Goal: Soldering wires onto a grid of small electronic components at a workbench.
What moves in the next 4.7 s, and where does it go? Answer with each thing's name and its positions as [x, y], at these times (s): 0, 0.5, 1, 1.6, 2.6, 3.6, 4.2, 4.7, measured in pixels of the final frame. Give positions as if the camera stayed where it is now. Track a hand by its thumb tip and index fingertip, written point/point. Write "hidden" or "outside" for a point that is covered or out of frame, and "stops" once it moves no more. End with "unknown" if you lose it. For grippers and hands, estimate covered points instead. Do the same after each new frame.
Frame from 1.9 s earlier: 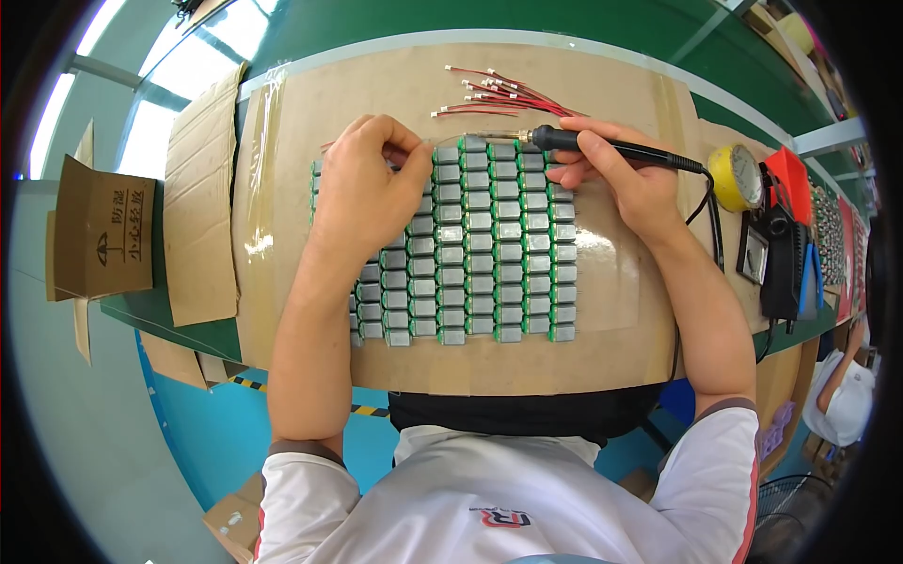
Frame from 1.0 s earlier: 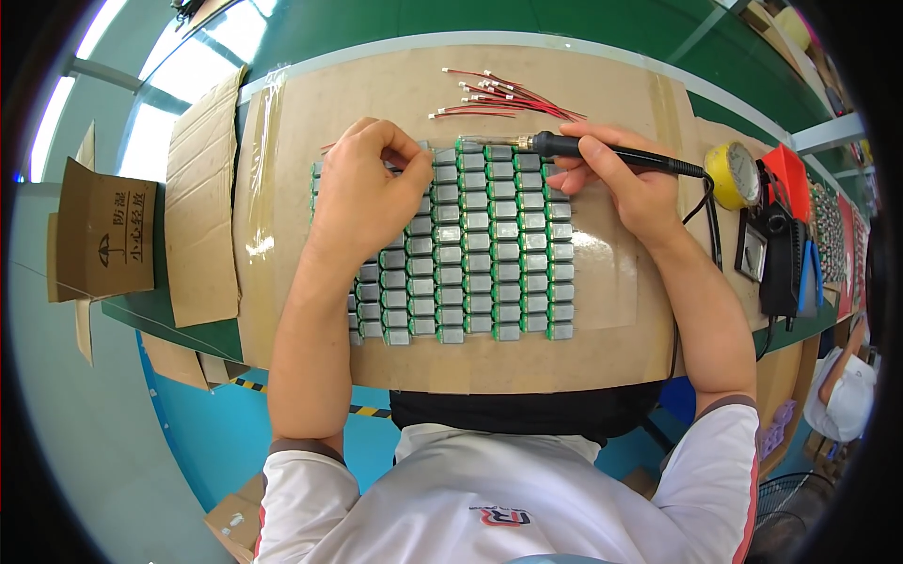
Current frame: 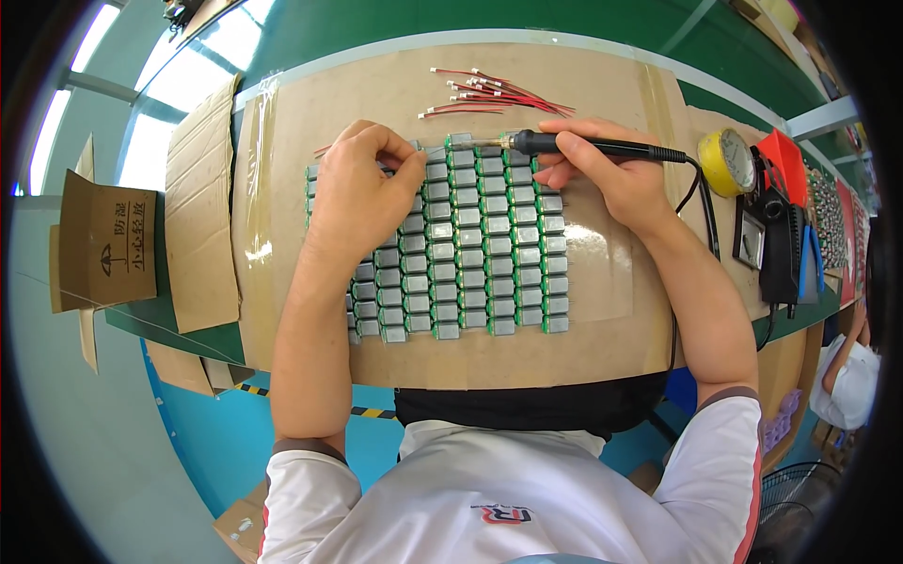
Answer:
thin silver solder wire: [426, 149] [430, 150] [429, 152] [432, 157] [430, 155] [435, 156] [438, 163] [439, 162]

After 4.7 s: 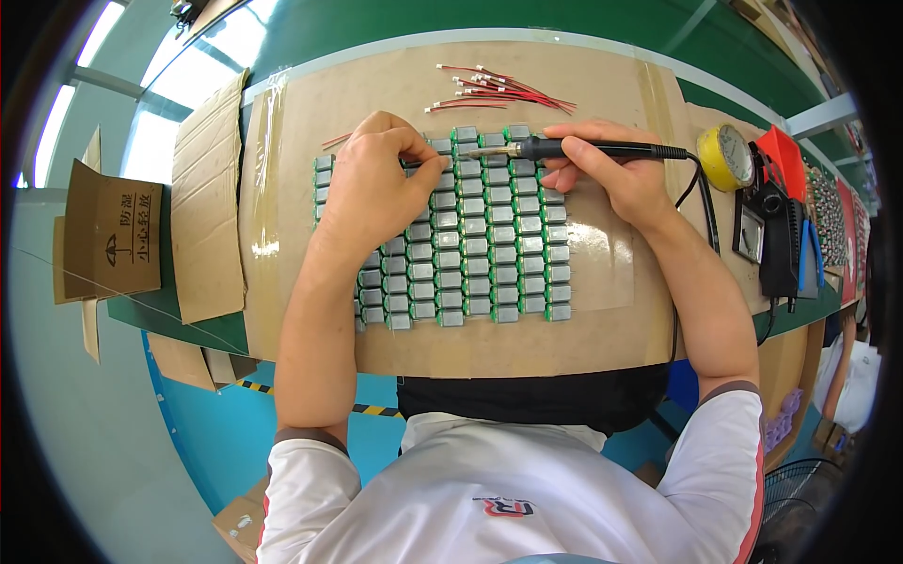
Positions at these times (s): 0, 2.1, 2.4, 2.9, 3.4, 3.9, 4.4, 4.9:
black soldering iron: [557, 148] [561, 154] [560, 154] [566, 154] [563, 161] [558, 159] [565, 167] [562, 167]
left hand: [433, 160]/[424, 159] [429, 172]/[419, 177] [431, 173]/[422, 176] [433, 170]/[425, 173] [434, 170]/[424, 175] [436, 168]/[425, 170] [437, 175]/[426, 178] [440, 176]/[428, 178]
right hand: [570, 145]/[548, 134] [573, 150]/[550, 138] [572, 150]/[551, 138] [577, 150]/[557, 137] [574, 159]/[554, 146] [571, 157]/[550, 143] [576, 166]/[554, 151] [573, 165]/[551, 150]

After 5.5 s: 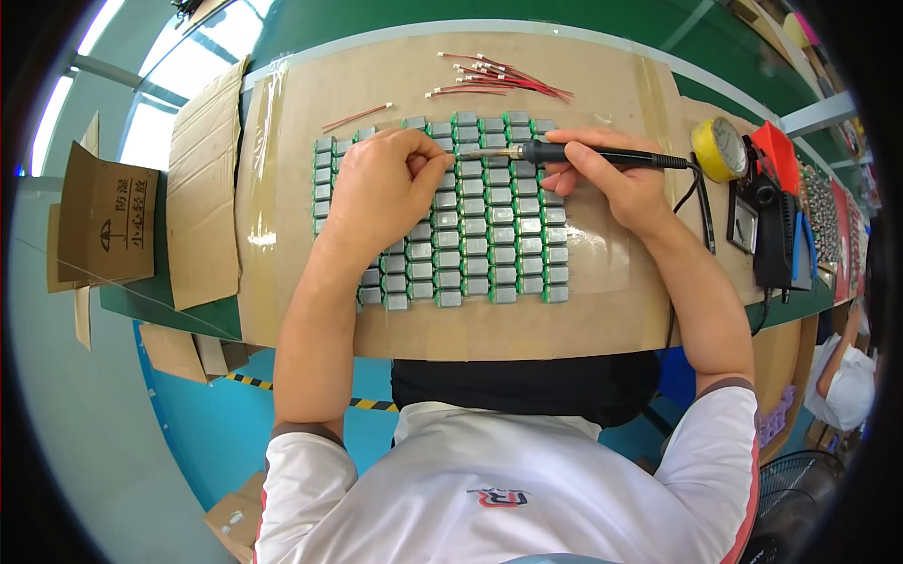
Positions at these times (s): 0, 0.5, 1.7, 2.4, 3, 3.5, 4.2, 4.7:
thin silver solder wire: [454, 155] [444, 135] [442, 163] [449, 163] [436, 162] [441, 175] stops
left hand: [442, 160]/[430, 158] [436, 144]/[421, 152] [432, 168]/[422, 174] [437, 169]/[429, 171] [424, 171]/[417, 174] [426, 185]/[420, 185] stops
right hand: [570, 149]/[551, 137] [583, 157]/[559, 139] [571, 158]/[549, 144] [570, 157]/[548, 145] [575, 164]/[555, 148] stops

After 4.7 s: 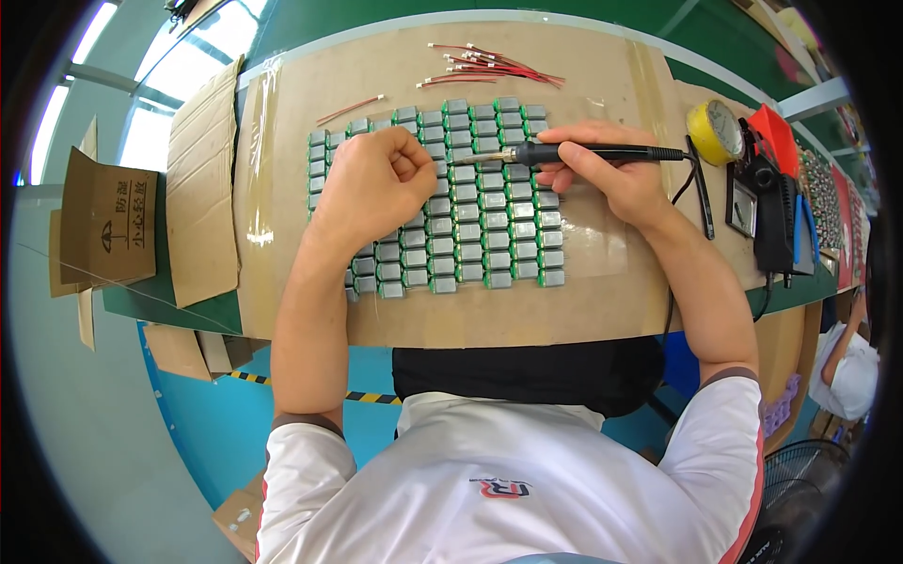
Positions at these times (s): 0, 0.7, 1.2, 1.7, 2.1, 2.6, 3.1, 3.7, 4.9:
black soldering iron: [553, 152] [575, 131] [556, 162] [553, 163] [555, 163] [557, 168] stops
thin silver solder wire: [436, 164] [418, 121] [426, 163] [429, 169] [431, 168] [438, 167] [434, 172] [438, 174] [446, 176]
left hand: [423, 173]/[417, 176] [418, 134]/[409, 147] [415, 175]/[412, 179] [417, 178]/[413, 182] [422, 177]/[414, 180] [426, 173]/[419, 177] [421, 180]/[415, 182] [424, 183]/[420, 183] [434, 181]/[429, 176]
right hand: [564, 151]/[543, 138] [588, 130]/[562, 115] [567, 162]/[547, 146] stops

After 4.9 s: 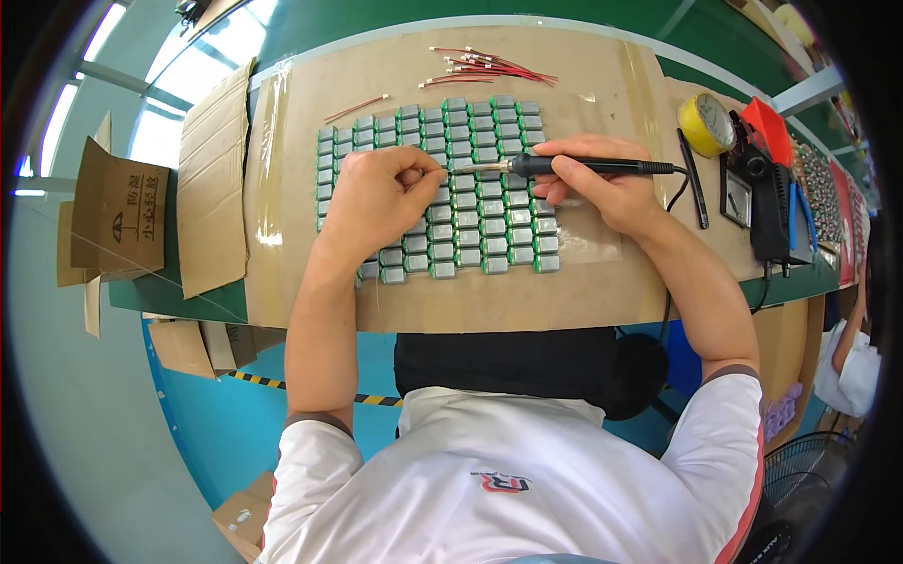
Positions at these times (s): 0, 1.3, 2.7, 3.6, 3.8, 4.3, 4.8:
black soldering iron: [549, 165] [552, 168] hidden [559, 170] [555, 179] [550, 183] [549, 184]
thin silver solder wire: [446, 171] [427, 170] [433, 176] [435, 175] [436, 184] stops
left hand: [434, 176]/[429, 172] [418, 178]/[416, 179] [424, 186]/[419, 187] [428, 180]/[420, 183] [424, 192]/[420, 194] stops

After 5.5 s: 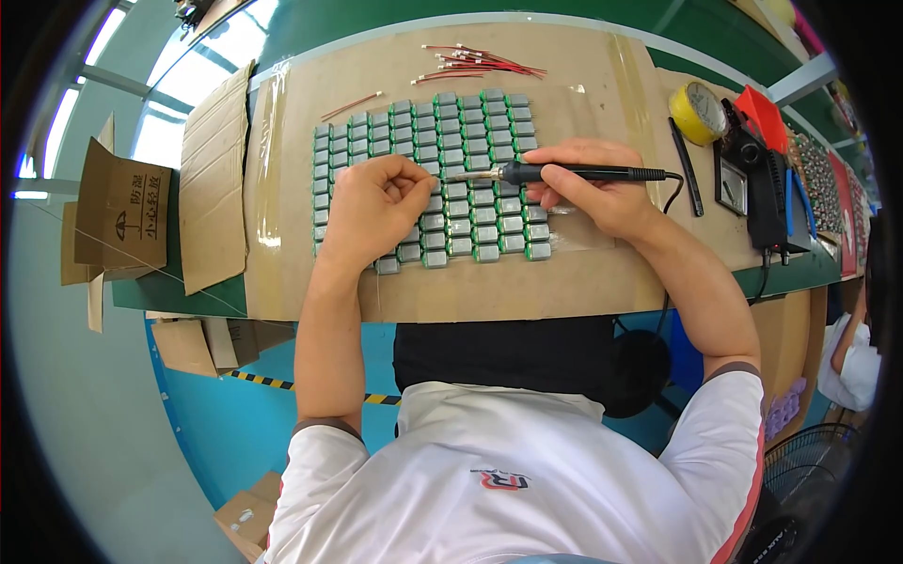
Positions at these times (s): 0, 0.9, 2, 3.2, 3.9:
thin silver solder wire: [437, 178] [409, 175] [423, 181] [428, 187] [435, 186]
left hand: [426, 185]/[423, 182] [404, 178]/[396, 184] [415, 189]/[410, 188] [419, 193]/[413, 194] [424, 192]/[418, 187]

